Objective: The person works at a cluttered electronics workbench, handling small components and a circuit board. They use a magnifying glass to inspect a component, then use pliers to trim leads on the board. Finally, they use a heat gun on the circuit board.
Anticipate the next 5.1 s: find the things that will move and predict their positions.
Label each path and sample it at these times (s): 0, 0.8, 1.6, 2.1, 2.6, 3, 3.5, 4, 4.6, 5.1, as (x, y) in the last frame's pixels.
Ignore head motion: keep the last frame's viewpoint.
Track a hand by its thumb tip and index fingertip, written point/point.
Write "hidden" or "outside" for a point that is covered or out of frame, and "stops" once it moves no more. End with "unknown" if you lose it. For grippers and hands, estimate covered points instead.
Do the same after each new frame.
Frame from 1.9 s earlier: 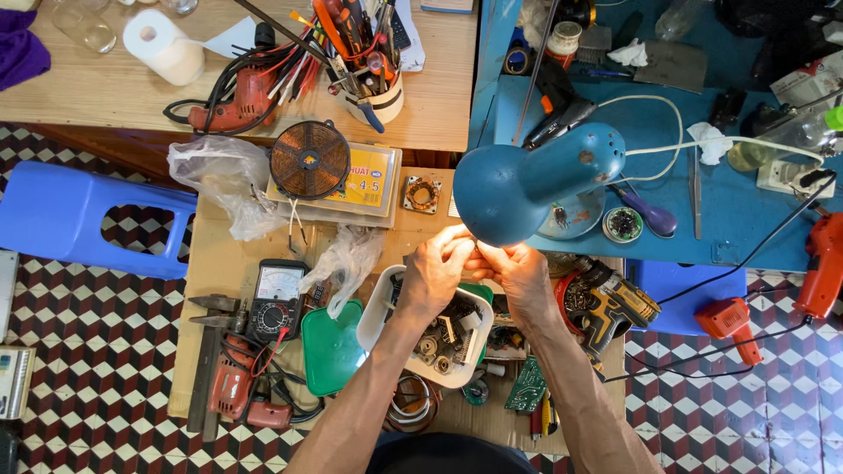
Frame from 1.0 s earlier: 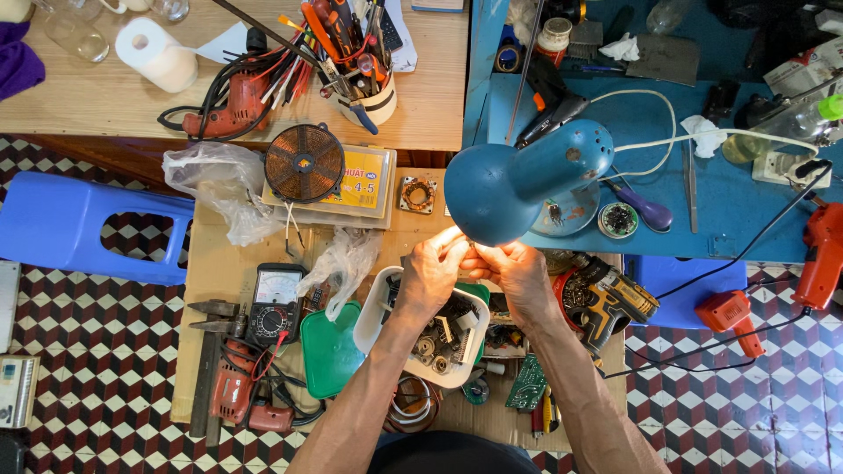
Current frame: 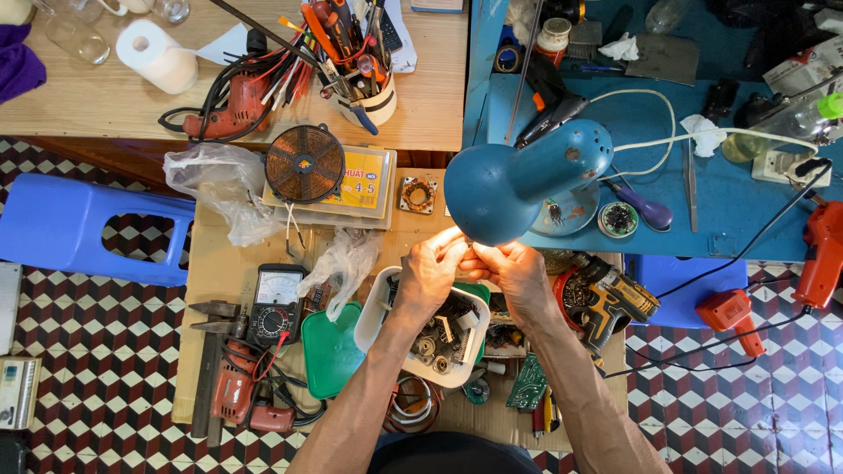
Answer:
small black electronic component: (469, 242) (469, 241) (469, 241) (470, 240) (470, 240) (469, 241) hidden hidden (448, 241) (459, 242)
left hand: (463, 243)/(468, 225) (463, 245)/(467, 226) (463, 246)/(467, 224) (464, 247)/(467, 226) (465, 245)/(468, 225) (463, 246)/(467, 226) (469, 239)/(473, 238) (412, 220)/(424, 238) (447, 247)/(456, 235) (452, 244)/(467, 232)
right hand: (482, 245)/(471, 249) (482, 245)/(471, 251) (482, 245)/(471, 250) (482, 244)/(469, 247) (482, 242)/(469, 248) (481, 245)/(468, 247) (478, 247)/(463, 249) (536, 238)/(532, 237) (546, 214)/(567, 201) (519, 240)/(520, 226)

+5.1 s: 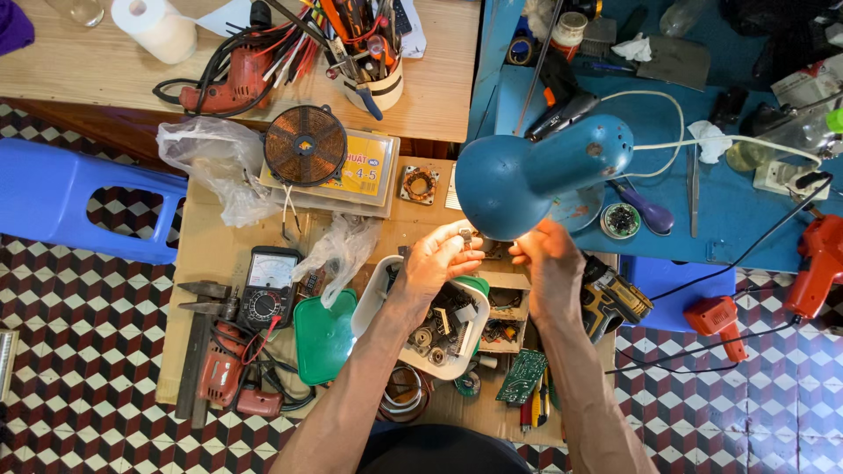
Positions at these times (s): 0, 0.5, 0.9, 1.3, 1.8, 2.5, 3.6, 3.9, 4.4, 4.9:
right hand: (526, 237)/(527, 223) (489, 238)/(484, 234) (490, 240)/(485, 237) (491, 242)/(486, 238) (491, 242)/(486, 238) (490, 242)/(485, 237) (490, 241)/(485, 236) (489, 240)/(483, 237) (489, 241)/(482, 236) (497, 240)/(482, 222)

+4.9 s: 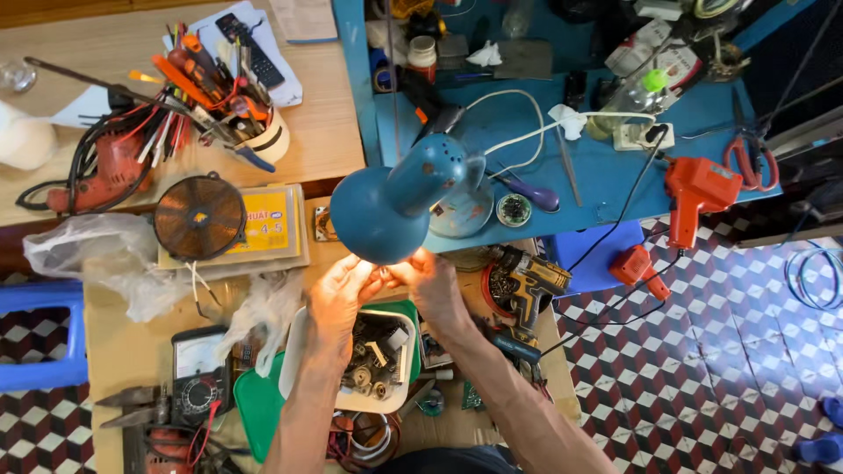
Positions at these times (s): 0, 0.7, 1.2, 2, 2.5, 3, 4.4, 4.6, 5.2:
small black electronic component: (374, 267) (333, 315) (337, 315) (204, 392) (278, 355) (380, 312) (409, 280) (405, 265) (420, 273)
small dark component with metal leads: (383, 270) (475, 211) (477, 212) hidden hidden hidden hidden hidden hidden
black magnifying glass on a stand: (713, 7) (713, 7) (713, 7) (713, 7) (713, 7) (713, 7) hidden (760, 262) (422, 291)
left hand: (369, 261)/(376, 251) (325, 325)/(330, 301) (336, 327)/(335, 300) (209, 399)/(208, 380) (278, 368)/(288, 351) (373, 323)/(381, 305) (405, 291)/(410, 273) (402, 277)/(406, 256) (423, 284)/(426, 265)
right hand: (411, 262)/(395, 249) (481, 211)/(475, 206) (489, 211)/(484, 207) (539, 351)/(523, 364) (526, 406)/(531, 380) (626, 224)/(596, 232) unknown

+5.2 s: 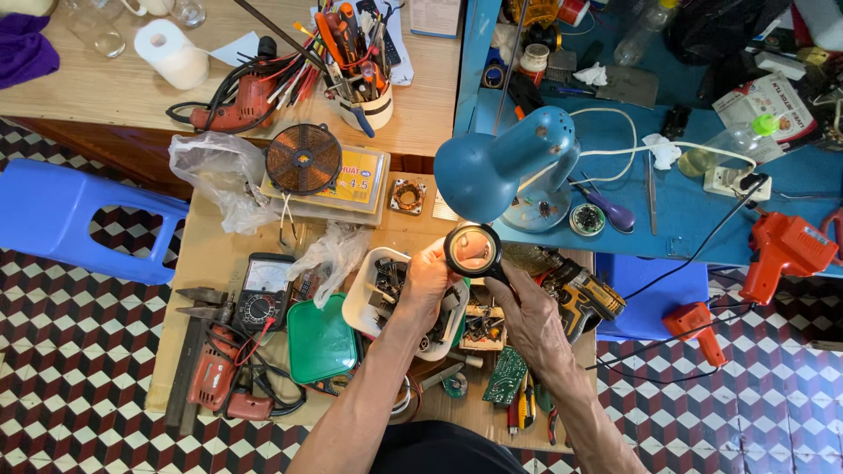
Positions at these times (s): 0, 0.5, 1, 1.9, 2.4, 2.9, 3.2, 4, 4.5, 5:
black magnifying glass on a stand: (473, 250) (462, 253) (461, 256) (462, 255) (460, 255) stops
left hand: (469, 256)/(475, 241) (455, 266)/(468, 259) (458, 263)/(466, 261) (461, 261)/(468, 258) (460, 261)/(467, 258) (460, 261)/(467, 257) (460, 261)/(466, 258) (460, 260)/(467, 256) (454, 256)/(463, 259) (455, 256)/(463, 261)
right hand: (493, 283)/(497, 256) (482, 288)/(483, 260) (479, 292)/(480, 267) (479, 293)/(484, 265) (476, 291)/(481, 269) stops

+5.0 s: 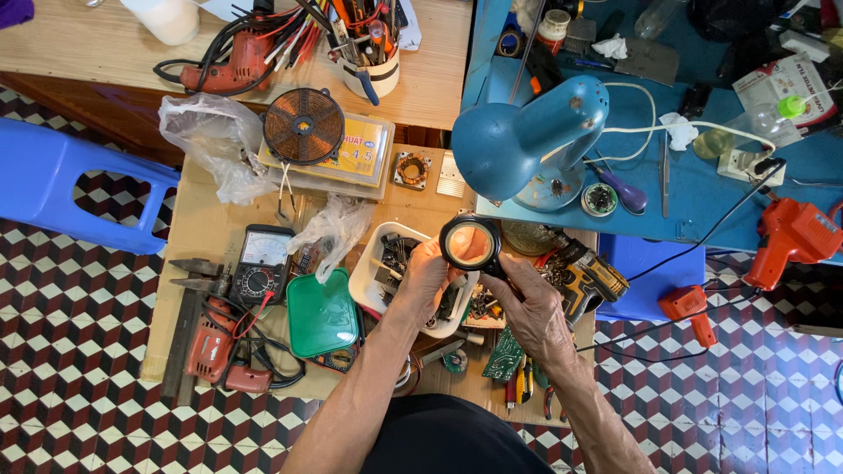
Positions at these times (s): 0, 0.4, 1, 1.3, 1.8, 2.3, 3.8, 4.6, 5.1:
small black electronic component: hidden hidden hidden hidden hidden hidden (462, 241) (356, 274) (208, 320)
black magnifying glass on a stand: (469, 244) (469, 243) (468, 243) (467, 243) (469, 245) (470, 245) (679, 230) (803, 139) hidden
left hand: (463, 239)/(471, 244) (464, 239)/(472, 238) (462, 238)/(471, 241) (462, 240)/(471, 241) (463, 238)/(471, 240) (465, 239)/(472, 240) (464, 252)/(468, 240) (361, 285)/(367, 268) (217, 326)/(218, 312)
right hand: (486, 281)/(488, 257) (485, 281)/(488, 257) (486, 281)/(488, 260) (485, 281)/(488, 260) (485, 282)/(488, 259) (486, 282)/(488, 258) (670, 285)/(675, 276) (759, 174)/(762, 175) unknown

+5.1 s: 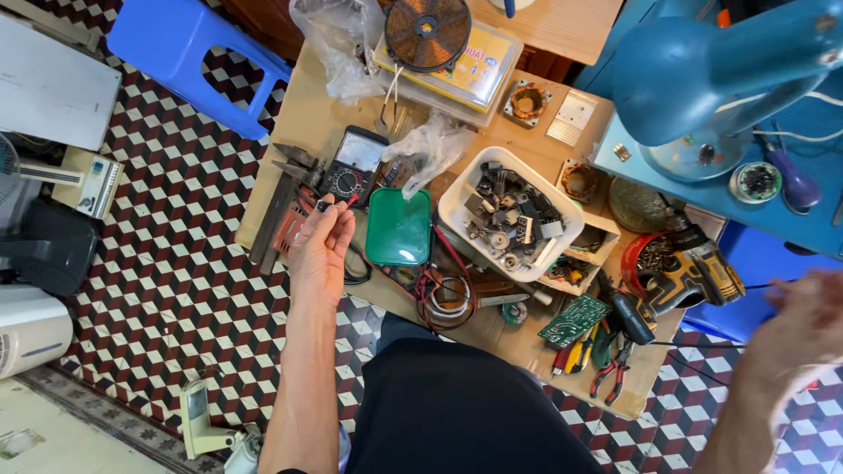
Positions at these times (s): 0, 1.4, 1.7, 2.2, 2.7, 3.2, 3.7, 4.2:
small black electronic component: (323, 205) (352, 201) (350, 200) (356, 203) (363, 215) (366, 219) stops
red multimeter probe: (449, 249) (369, 274) (366, 271) (364, 270) (382, 270) stops
left hand: (330, 213)/(331, 201) (346, 204)/(356, 201) (345, 202)/(354, 200) (360, 216)/(361, 204) (363, 226)/(370, 214) (367, 230)/(372, 220) stops

